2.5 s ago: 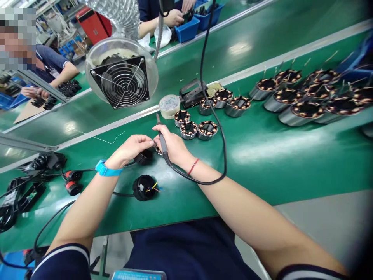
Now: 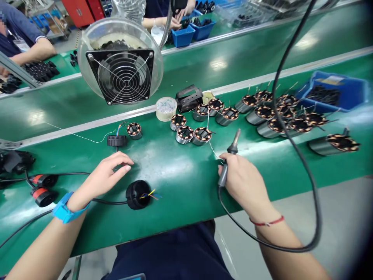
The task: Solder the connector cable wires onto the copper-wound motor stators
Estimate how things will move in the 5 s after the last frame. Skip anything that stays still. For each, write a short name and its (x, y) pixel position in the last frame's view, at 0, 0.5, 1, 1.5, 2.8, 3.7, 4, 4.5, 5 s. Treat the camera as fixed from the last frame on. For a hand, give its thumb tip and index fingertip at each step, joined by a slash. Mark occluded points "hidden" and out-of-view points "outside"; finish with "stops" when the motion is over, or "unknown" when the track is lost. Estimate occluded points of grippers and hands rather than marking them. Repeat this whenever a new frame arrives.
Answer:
soldering iron: (226, 166) (243, 196) (225, 189) (186, 143) (167, 193) (168, 192) (165, 192) (166, 179) (167, 164)
copper-wound motor stator: (184, 135) (184, 135) (184, 135) (179, 137) (155, 158) stops
black connector cap with cable: (138, 194) (138, 194) (138, 194) (138, 194) (137, 195) (139, 201) (138, 204) (138, 185) (135, 170)
short piece of solder wire: (212, 149) (213, 176) (164, 175) (119, 175) (134, 181) (115, 174) (125, 173) (141, 172) (144, 157)
left hand: (130, 167)/(133, 167) (177, 190)/(183, 185) (155, 183)/(158, 188) (116, 172)/(118, 173) (134, 181)/(134, 188) (147, 191)/(145, 197) (144, 186)/(144, 195) (140, 172)/(141, 179) (143, 157)/(145, 162)
right hand: (221, 165)/(219, 157) (227, 194)/(225, 185) (205, 188)/(202, 183) (183, 141)/(178, 139) (152, 189)/(154, 179) (154, 192)/(157, 186) (152, 186)/(155, 177) (148, 178)/(157, 162) (156, 163)/(153, 152)

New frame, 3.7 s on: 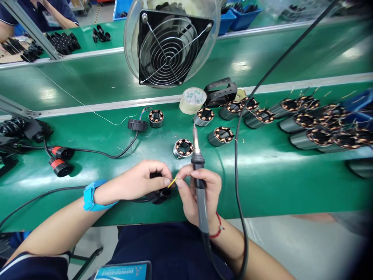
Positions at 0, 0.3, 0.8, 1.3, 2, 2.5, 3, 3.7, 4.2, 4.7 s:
soldering iron: (200, 185) (196, 185) (198, 172) (198, 156) (233, 170) (222, 176) (218, 176) (218, 175) (219, 176) (219, 156)
black connector cap with cable: (159, 189) (157, 191) (158, 173) (154, 157) (157, 149) hidden hidden hidden hidden hidden
short piece of solder wire: (140, 158) (150, 159) (167, 160) (168, 145) (170, 138) stops
left hand: (172, 180)/(168, 186) (167, 175)/(167, 184) (164, 160)/(164, 167) (167, 145)/(167, 152) (166, 139)/(168, 145) (166, 137)/(167, 143) stops
right hand: (180, 182)/(191, 176) (178, 176)/(188, 167) (175, 167)/(191, 152) (183, 154)/(184, 141) (214, 157)/(213, 140) (201, 165)/(198, 155) (197, 164)/(196, 154) (199, 164)/(197, 155) (199, 165)/(198, 154) (197, 143)/(193, 127)

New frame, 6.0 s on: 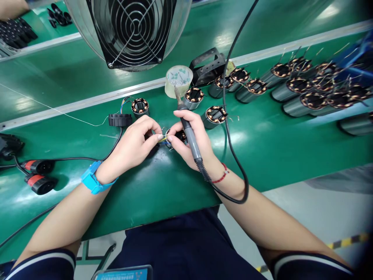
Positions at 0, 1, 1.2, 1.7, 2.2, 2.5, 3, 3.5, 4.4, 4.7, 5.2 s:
soldering iron: (191, 136) (187, 141) (186, 140) (177, 135) (217, 168) (212, 180) (209, 178) (203, 172) (179, 153) (181, 149) (190, 148)
left hand: (161, 135)/(159, 139) (158, 140)/(159, 145) (158, 139)/(159, 145) (155, 133)/(158, 138) (153, 131)/(158, 135) (154, 130)/(157, 136) (155, 131)/(157, 137) (156, 130)/(157, 136) (154, 131)/(156, 135) (154, 131)/(158, 135) (163, 144)/(158, 148)
right hand: (169, 137)/(173, 115) (167, 139)/(171, 120) (167, 138)/(172, 117) (164, 134)/(157, 117) (192, 155)/(196, 138) (184, 168)/(188, 157) (182, 167)/(186, 155) (183, 163)/(188, 149) (162, 151)/(160, 128) (165, 144)/(161, 125) (167, 145)/(168, 122)

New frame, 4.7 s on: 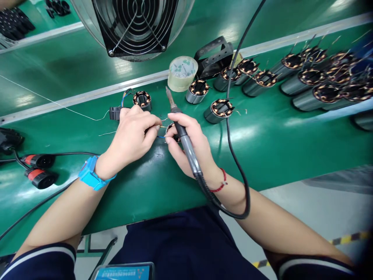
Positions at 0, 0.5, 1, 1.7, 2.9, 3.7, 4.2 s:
soldering iron: (185, 142) (195, 141) (202, 135) (191, 137) (230, 175) (233, 177) (225, 157)
left hand: (157, 125)/(160, 130) (166, 138)/(161, 143) (167, 136)/(169, 137) (157, 131)/(158, 137) stops
right hand: (168, 137)/(164, 117) (170, 139)/(171, 114) (174, 132)/(178, 109) (173, 132)/(174, 108) (198, 160)/(199, 151) (200, 161)/(201, 151) (190, 145)/(191, 122)

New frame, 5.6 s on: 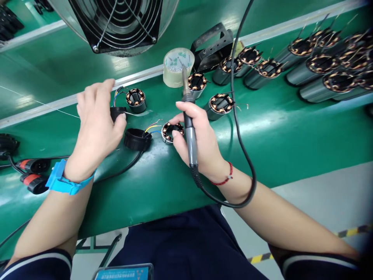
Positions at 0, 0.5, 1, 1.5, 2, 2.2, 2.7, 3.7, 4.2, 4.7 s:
soldering iron: (190, 134) (188, 134) (188, 136) (196, 134) (187, 140) (186, 140) (190, 139) (186, 142) (187, 144) (192, 141)
copper-wound motor stator: (172, 133) (175, 140) (174, 144) (176, 143) (175, 144) (175, 144) (176, 143) stops
black connector cap with cable: (138, 140) (143, 151) (146, 157) (146, 153) (145, 155) (145, 154) (149, 154) (147, 151) (151, 152) (155, 151)
short piece of solder wire: (131, 114) (149, 107) stops
left hand: (124, 116)/(124, 87) (148, 141)/(148, 147) (160, 136)/(157, 143) (156, 138)/(152, 137) (152, 148)/(150, 152) (156, 145)/(150, 149) (170, 138)/(166, 142) (158, 140)/(154, 146) (159, 147)/(156, 151) (168, 140)/(167, 144)
right hand: (175, 133)/(173, 106) (171, 129)/(168, 110) (168, 135)/(162, 114) (179, 131)/(172, 108) (174, 135)/(166, 117) (173, 135)/(165, 118) (178, 133)/(168, 116) (176, 140)/(164, 125) (178, 141)/(166, 124) (181, 138)/(171, 121)

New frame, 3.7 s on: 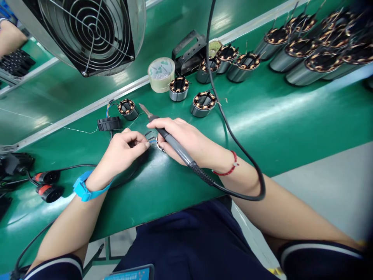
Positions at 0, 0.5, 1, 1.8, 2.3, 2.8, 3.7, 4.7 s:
soldering iron: (172, 142) (173, 143) (178, 140) (169, 140) outside (231, 8) (211, 24) (211, 24)
copper-wound motor stator: (163, 143) (163, 142) (164, 142) (163, 144) (167, 142) (165, 140) (145, 133) (145, 133)
black connector cap with cable: (140, 154) (143, 154) (147, 153) (151, 160) (149, 158) (148, 157) (126, 145) (126, 145)
long strand of solder wire: (64, 128) (64, 128) (64, 128) (64, 128) (64, 128) (64, 128) (43, 139) (51, 135)
left hand: (147, 143)/(145, 149) (149, 149)/(147, 153) (156, 142)/(157, 145) (159, 143)/(152, 140) (152, 138)/(152, 147) (151, 137)/(150, 146) (78, 121)/(83, 122) (105, 129)/(108, 131)
right hand: (161, 141)/(147, 128) (164, 141)/(149, 128) (166, 138)/(153, 124) (157, 135)/(150, 124) outside outside (159, 110)/(152, 110) (241, 63)/(238, 73)

